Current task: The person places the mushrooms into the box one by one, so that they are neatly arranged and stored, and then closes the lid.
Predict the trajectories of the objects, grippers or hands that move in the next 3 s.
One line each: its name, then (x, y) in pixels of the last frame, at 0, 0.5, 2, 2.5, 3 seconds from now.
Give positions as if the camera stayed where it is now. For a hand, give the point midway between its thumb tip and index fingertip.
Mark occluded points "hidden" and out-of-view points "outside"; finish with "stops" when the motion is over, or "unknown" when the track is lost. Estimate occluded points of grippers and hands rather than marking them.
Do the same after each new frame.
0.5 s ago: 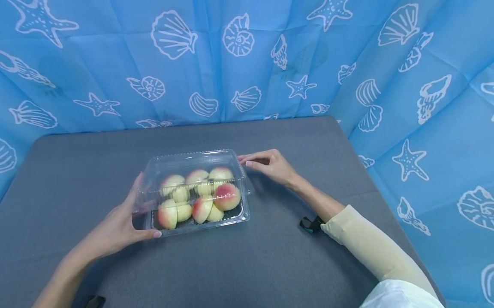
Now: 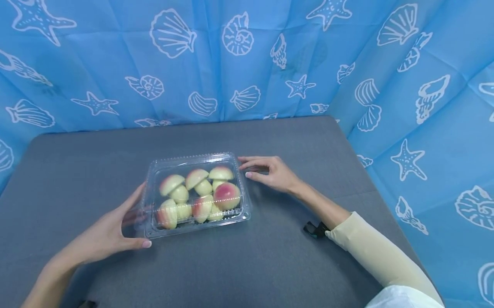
right hand: (247, 172) (249, 183) (247, 195) stops

